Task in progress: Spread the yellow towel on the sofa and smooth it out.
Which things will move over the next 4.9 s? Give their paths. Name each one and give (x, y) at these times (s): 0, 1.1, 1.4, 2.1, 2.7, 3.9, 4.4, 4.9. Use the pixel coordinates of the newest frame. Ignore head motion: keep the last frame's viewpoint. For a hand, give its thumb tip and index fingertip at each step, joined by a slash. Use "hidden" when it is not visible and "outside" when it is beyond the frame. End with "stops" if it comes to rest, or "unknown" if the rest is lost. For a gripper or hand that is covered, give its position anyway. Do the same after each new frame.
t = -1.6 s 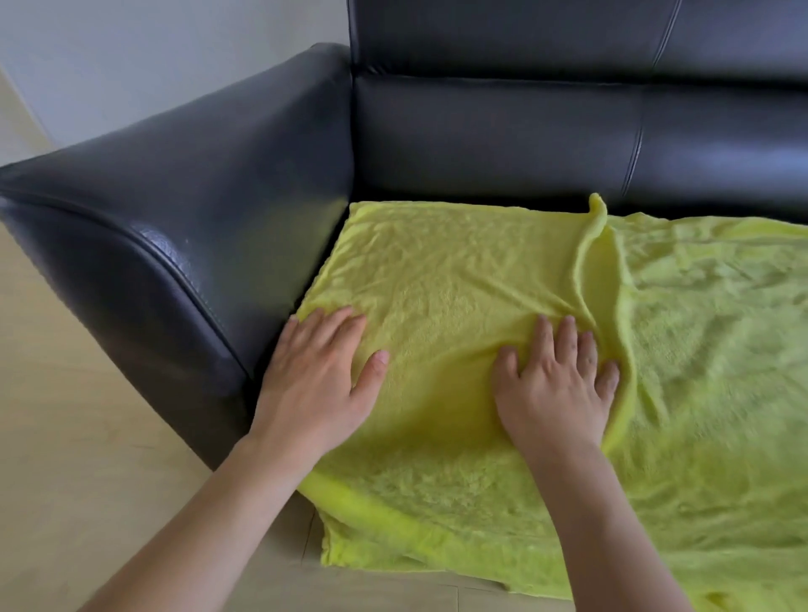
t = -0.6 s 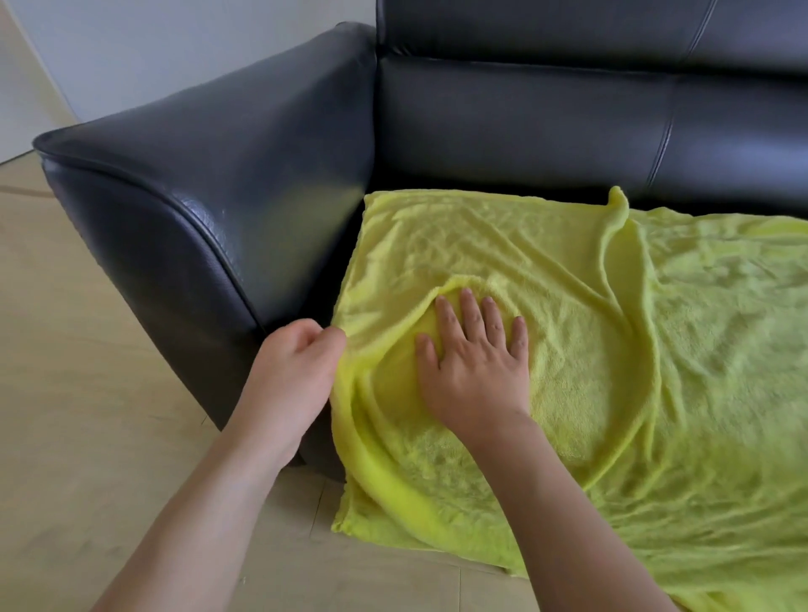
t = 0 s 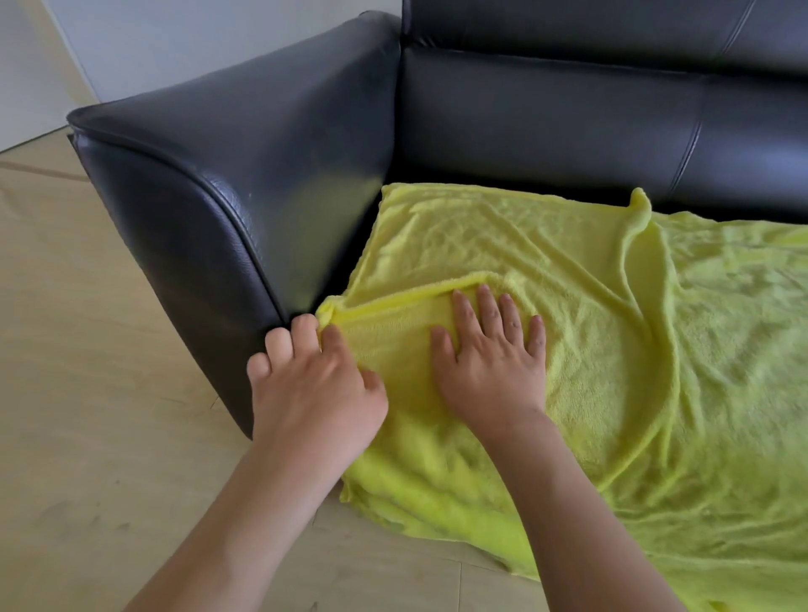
yellow towel: (625, 397) (641, 396) (641, 389) (641, 373) (602, 384) (570, 341) (561, 367) (550, 365)
left hand: (366, 359)/(339, 346) (365, 276)/(374, 268) (342, 286)/(376, 240) (430, 263)/(402, 232) (428, 206)/(396, 199) (445, 198)/(422, 186) (442, 194)/(424, 185) (444, 187)/(419, 184)
right hand: (442, 325)/(463, 282) (459, 332)/(473, 285) (458, 329)/(474, 283) (482, 278)/(506, 238) (495, 228)/(517, 199) (506, 236)/(529, 215) (509, 249)/(533, 223) (513, 253)/(542, 228)

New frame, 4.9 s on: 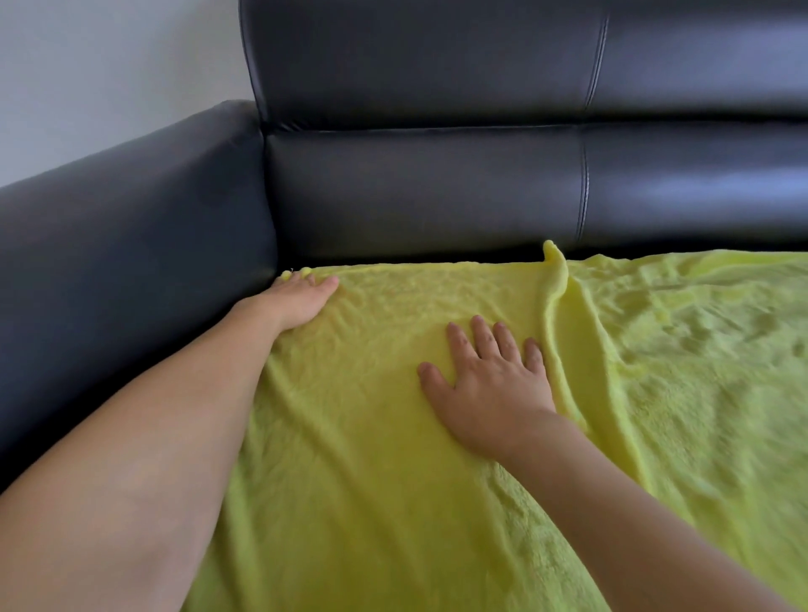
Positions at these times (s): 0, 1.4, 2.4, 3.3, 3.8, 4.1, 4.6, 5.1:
yellow towel: (505, 480) (601, 425) (705, 527) (623, 527) (550, 446) (534, 427) (566, 408) (583, 402)
left hand: (339, 278)/(313, 274) (287, 273)/(296, 285) (328, 540)/(290, 453) (384, 348)/(358, 314) (370, 284)/(346, 272) (393, 281)/(379, 270) (535, 263)/(527, 260) (536, 270)/(517, 267)
right hand: (426, 359)/(455, 314) (425, 387)/(452, 327) (448, 403)/(465, 350) (512, 353)/(524, 304) (485, 303)/(501, 279) (510, 289)/(521, 273) (598, 274)/(601, 267) (620, 279)/(627, 268)

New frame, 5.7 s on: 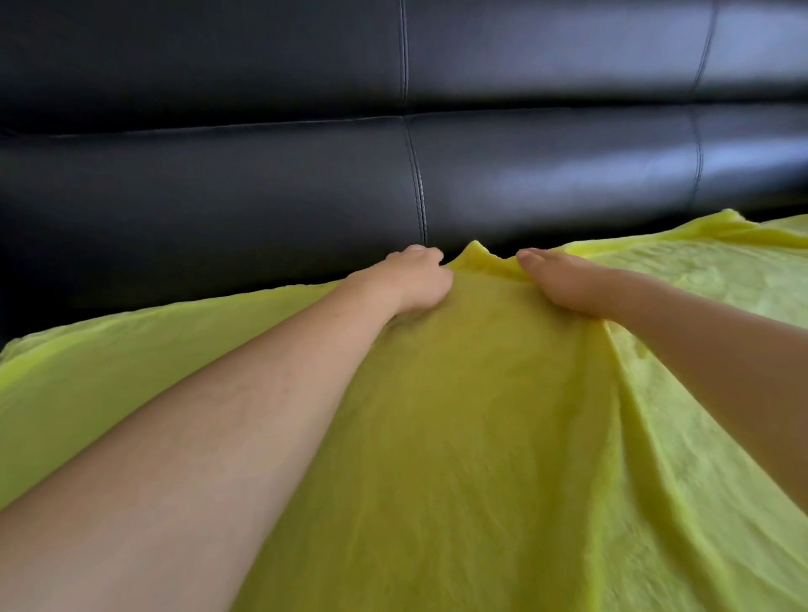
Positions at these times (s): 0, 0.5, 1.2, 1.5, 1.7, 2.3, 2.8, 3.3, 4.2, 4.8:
yellow towel: (480, 423) (513, 415) (556, 492) (527, 565) (531, 582) (549, 557) (586, 508) (700, 513) (746, 534) (740, 550)
left hand: (439, 267)/(435, 254) (488, 285)/(474, 268) (498, 334)/(480, 312) (448, 438)/(422, 372) (454, 445)/(421, 371) (483, 404)/(445, 340) (486, 374)/(448, 327) (661, 416)/(593, 360) (674, 430)/(591, 363) (645, 419)/(583, 361)
right hand: (519, 253)/(516, 254) (573, 263)/(581, 263) (571, 360)/(579, 313) (547, 448)/(566, 361) (543, 473)/(567, 375) (539, 403)/(551, 334) (651, 376)/(639, 321) (696, 372)/(687, 304) (769, 424)/(731, 334) outside/(765, 468)

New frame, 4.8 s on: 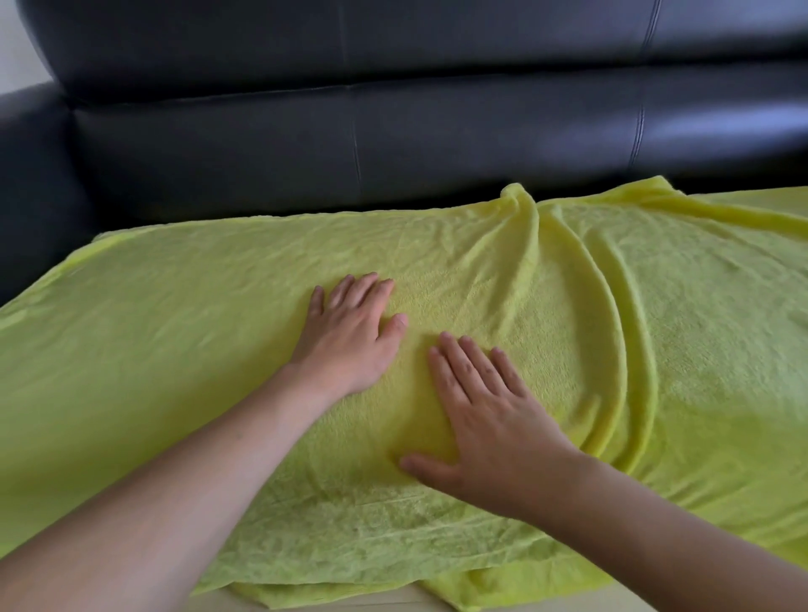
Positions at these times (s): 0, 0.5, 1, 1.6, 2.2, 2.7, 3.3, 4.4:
yellow towel: (417, 385) (444, 384) (489, 345) (499, 315) (509, 318) (488, 305) (484, 300) (504, 340)
left hand: (400, 309)/(391, 274) (411, 301)/(399, 265) (490, 250)/(474, 229) (514, 223)/(491, 211) (517, 225)/(492, 212) (468, 208)/(469, 210) (471, 204)/(479, 200) (487, 227)/(478, 214)
right hand: (399, 448)/(434, 337) (504, 314)/(513, 261) (540, 258)/(547, 234) (549, 218)/(550, 209) (544, 199)/(545, 186) (534, 191)/(538, 199) (536, 201)/(530, 199) (557, 242)/(564, 226)

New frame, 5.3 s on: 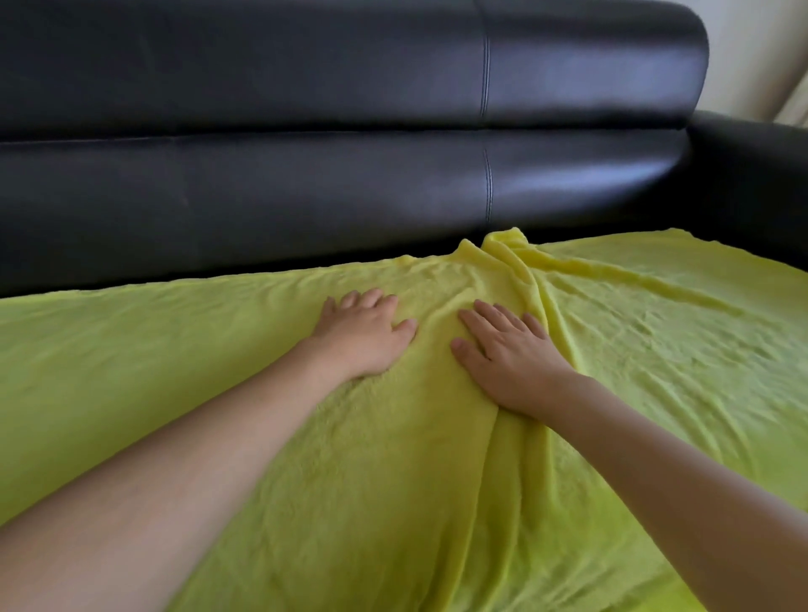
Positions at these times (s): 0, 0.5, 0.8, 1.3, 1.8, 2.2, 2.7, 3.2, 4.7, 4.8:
yellow towel: (423, 435) (481, 462) (489, 478) (504, 482) (574, 475) (530, 448) (472, 388) (477, 360) (480, 350) (480, 351)
left hand: (411, 316)/(393, 291) (474, 360)/(441, 327) (475, 364)/(440, 324) (470, 366)/(439, 326) (585, 408)/(548, 351) (528, 326)/(493, 292) (485, 271)/(460, 259) (477, 259)/(461, 260) (426, 258)/(433, 262) (425, 257)/(433, 261)
right hand: (453, 337)/(459, 305) (521, 357)/(524, 313) (563, 355)/(572, 309) (582, 355)/(580, 318) (663, 341)/(662, 300) (589, 333)/(583, 292) (529, 279)/(532, 261) (546, 238)/(558, 247) (540, 248)/(543, 253) (542, 248)/(539, 252)

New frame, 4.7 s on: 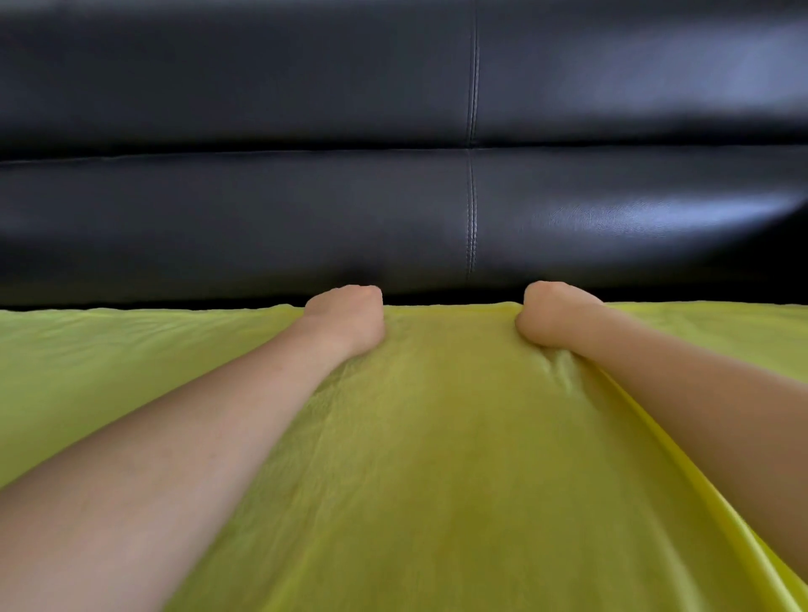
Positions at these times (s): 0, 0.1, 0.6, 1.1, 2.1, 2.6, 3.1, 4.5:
yellow towel: (410, 461) (412, 461) (404, 452) (403, 460) (360, 488) (284, 506) (190, 500) (312, 512)
left hand: (356, 315)/(367, 323) (359, 314)/(369, 320) (341, 300)/(350, 308) (366, 301)/(357, 308) (193, 319)/(161, 316) (180, 311)/(165, 312) (103, 330)/(112, 322) (328, 340)/(334, 321)
right hand: (538, 317)/(537, 325) (540, 316)/(533, 323) (491, 295)/(497, 291) (461, 313)/(467, 296) (369, 367)/(384, 333) (371, 352)/(403, 334) (176, 387)/(225, 344) (335, 408)/(358, 349)

